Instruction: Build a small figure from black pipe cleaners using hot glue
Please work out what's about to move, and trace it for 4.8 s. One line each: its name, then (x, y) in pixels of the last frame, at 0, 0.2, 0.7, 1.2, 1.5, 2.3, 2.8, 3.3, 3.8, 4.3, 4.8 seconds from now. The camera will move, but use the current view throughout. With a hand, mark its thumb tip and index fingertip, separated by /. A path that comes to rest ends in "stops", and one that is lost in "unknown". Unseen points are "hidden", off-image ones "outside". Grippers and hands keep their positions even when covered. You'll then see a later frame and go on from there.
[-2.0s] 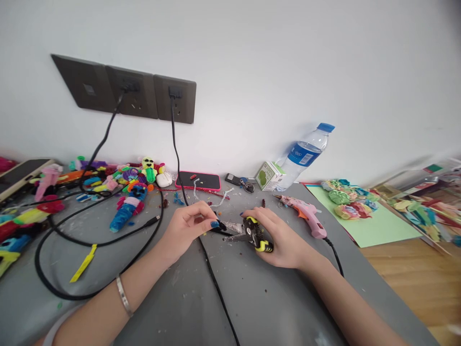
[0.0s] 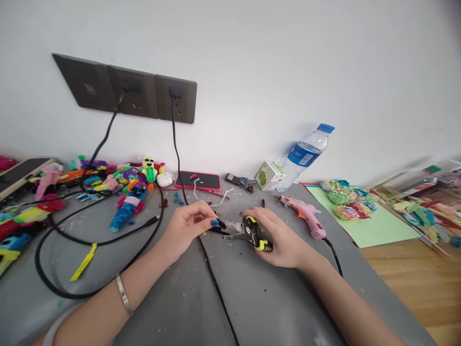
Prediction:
short black pipe cleaner piece: (220, 224) (220, 224) (221, 224) (220, 224) (220, 220) (219, 214) (221, 219) (221, 221) (221, 222) (220, 224) (220, 227)
right hand: (260, 243)/(242, 219) (260, 243)/(242, 219) (260, 244)/(242, 219) (259, 243)/(242, 219) (259, 237)/(246, 211) (258, 234)/(246, 209) (260, 237)/(248, 217) (259, 237)/(249, 218) (259, 237)/(248, 217) (258, 239)/(246, 220) (259, 243)/(245, 222)

